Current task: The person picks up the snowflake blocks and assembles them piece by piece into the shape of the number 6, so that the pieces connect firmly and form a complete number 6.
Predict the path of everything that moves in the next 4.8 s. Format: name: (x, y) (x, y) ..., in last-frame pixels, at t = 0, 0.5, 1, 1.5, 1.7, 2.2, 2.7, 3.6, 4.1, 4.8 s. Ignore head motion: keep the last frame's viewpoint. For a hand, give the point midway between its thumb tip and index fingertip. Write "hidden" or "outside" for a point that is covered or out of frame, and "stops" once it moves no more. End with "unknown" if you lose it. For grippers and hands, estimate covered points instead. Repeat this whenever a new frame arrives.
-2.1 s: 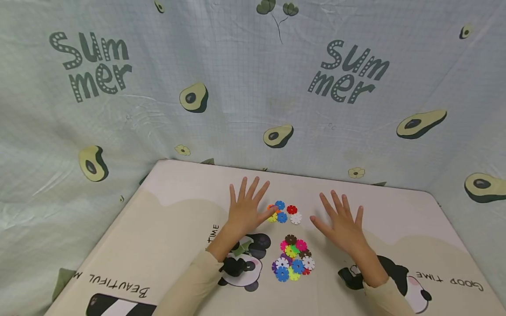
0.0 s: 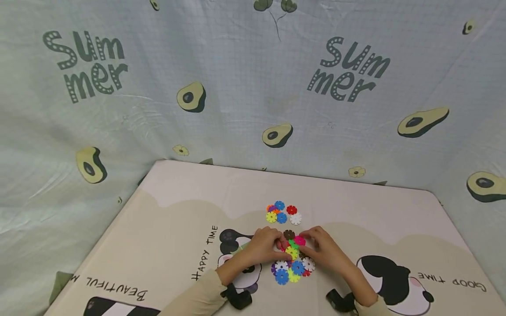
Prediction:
yellow snowflake block: (291, 252) (291, 252) (289, 241) (288, 237) (288, 239) (289, 243) (288, 243) (287, 241) (287, 244) (281, 242)
pink snowflake block: (300, 241) (299, 240) (300, 236) (299, 235) (299, 236) (299, 240) (298, 240) (296, 238) (295, 238) (290, 238)
left hand: (284, 254) (284, 251) (283, 241) (283, 237) (283, 240) (284, 243) (284, 245) (283, 243) (285, 241) (288, 243)

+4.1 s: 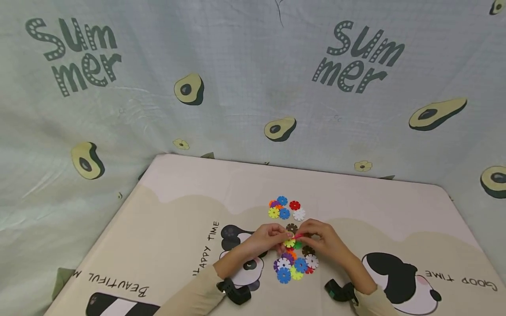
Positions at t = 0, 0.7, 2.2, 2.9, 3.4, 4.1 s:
yellow snowflake block: (289, 241) (283, 239) (282, 240) (282, 239) stops
green snowflake block: (298, 244) (298, 244) (297, 243) (302, 234) stops

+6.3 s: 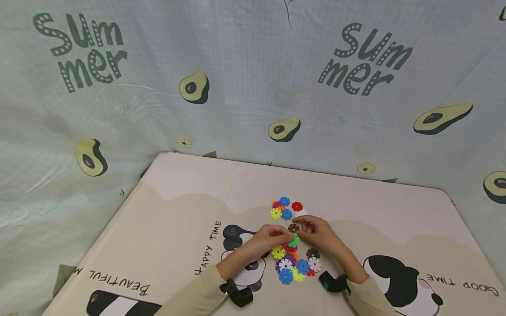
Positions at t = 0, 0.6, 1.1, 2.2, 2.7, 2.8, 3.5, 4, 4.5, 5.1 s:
yellow snowflake block: (278, 253) (285, 254) (285, 256) (283, 261) (285, 258) (285, 259) (285, 259) (285, 258) (286, 262) (283, 268)
pink snowflake block: (286, 247) (289, 244) (289, 247) (288, 252) (289, 249) (289, 249) (289, 249) (289, 250) (290, 253) (284, 259)
green snowflake block: (294, 241) (292, 235) (293, 237) (294, 243) (293, 240) (293, 239) (293, 240) (293, 240) (294, 244) (285, 251)
brown snowflake block: (294, 228) (301, 231) (301, 234) (302, 238) (301, 235) (301, 234) (300, 235) (300, 235) (299, 238) hidden
right hand: (292, 227) (294, 233) (296, 237) (297, 241) (298, 236) (298, 236) (297, 237) (301, 236) (299, 238) (291, 238)

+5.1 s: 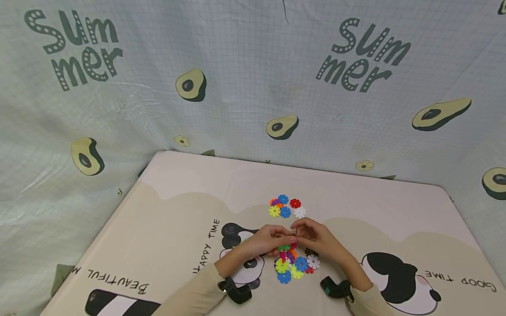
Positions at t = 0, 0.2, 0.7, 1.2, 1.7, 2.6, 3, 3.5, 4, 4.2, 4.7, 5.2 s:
yellow snowflake block: (282, 265) (283, 265) (285, 264) (281, 265) (280, 264) (276, 266) (276, 263) (284, 271) (283, 271) (283, 271) (279, 275) (284, 278)
pink snowflake block: (283, 256) (283, 255) (284, 254) (282, 254) (282, 255) (279, 257) (279, 254) (283, 261) (282, 260) (282, 260) (277, 264) (282, 267)
pink snowflake block: (293, 246) (292, 245) (292, 244) (298, 237) (301, 234) (299, 239) (298, 237) (294, 235) (292, 235) stops
blue snowflake block: (301, 263) (301, 263) (301, 263) (301, 263) (301, 263) (301, 263) (301, 263) (301, 263) (301, 263) (301, 264) (304, 255) (304, 240)
right hand: (290, 235) (289, 239) (288, 243) (297, 235) (299, 233) (294, 236) (294, 235) (292, 235) (298, 253) (297, 259) (300, 257) (301, 243)

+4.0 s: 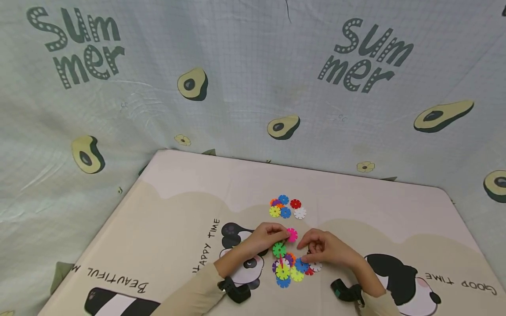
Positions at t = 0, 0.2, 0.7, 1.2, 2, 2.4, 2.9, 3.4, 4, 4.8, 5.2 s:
yellow snowflake block: (283, 271) (283, 271) (279, 276) (283, 279) (285, 283) (284, 285) (288, 281) (288, 284) (292, 281) stops
pink snowflake block: (281, 261) (281, 261) (277, 264) (282, 267) (282, 272) (282, 273) (283, 271) (282, 273) (286, 272) stops
green snowflake block: (279, 249) (278, 249) (276, 253) (279, 255) (280, 259) (279, 261) (279, 259) (278, 263) (279, 260) stops
brown snowflake block: (285, 242) (285, 242) (283, 245) (285, 247) (286, 251) (285, 252) (283, 249) (281, 254) (281, 251) stops
pink snowflake block: (292, 235) (290, 235) (290, 239) (291, 239) (291, 243) (290, 244) (289, 241) (286, 247) (283, 244) (284, 244) (286, 239)
blue snowflake block: (302, 264) (301, 264) (304, 256) (304, 241) (301, 240) (299, 241) (297, 237) (295, 237) stops
white snowflake block: (315, 265) (315, 265) (315, 265) (315, 265) (315, 265) (315, 265) (315, 265) (315, 265) (317, 260) (315, 253) (310, 237)
right hand: (298, 253) (297, 259) (300, 257) (301, 243) (296, 241) (294, 242) (293, 239) (292, 238) (307, 257) (310, 251) (306, 241)

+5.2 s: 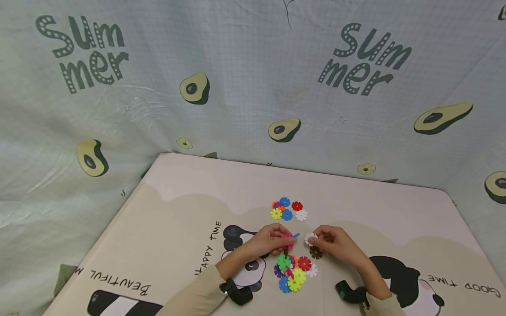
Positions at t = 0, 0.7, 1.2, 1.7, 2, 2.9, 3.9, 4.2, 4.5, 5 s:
yellow snowflake block: (295, 284) (294, 286) (293, 283) (292, 282) (297, 287) (304, 289) stops
pink snowflake block: (289, 273) (289, 276) (287, 273) (287, 272) (292, 277) (296, 283) stops
green snowflake block: (284, 262) (284, 263) (282, 261) (282, 261) (286, 266) (286, 277) stops
brown snowflake block: (285, 252) (287, 254) (286, 252) (285, 251) (287, 256) (284, 265) stops
pink snowflake block: (288, 241) (291, 245) (290, 243) (289, 242) (287, 247) (281, 254) stops
blue snowflake block: (295, 235) (298, 240) (298, 239) (297, 238) (294, 239) (287, 246) stops
white snowflake block: (311, 239) (308, 237) (304, 236) (304, 236) (298, 232) (293, 240) stops
brown snowflake block: (316, 252) (316, 252) (316, 252) (316, 252) (316, 252) (312, 253) (310, 246) (306, 242) stops
right hand: (308, 242) (305, 237) (301, 236) (300, 235) (298, 232) (306, 248) (309, 246) (305, 243) stops

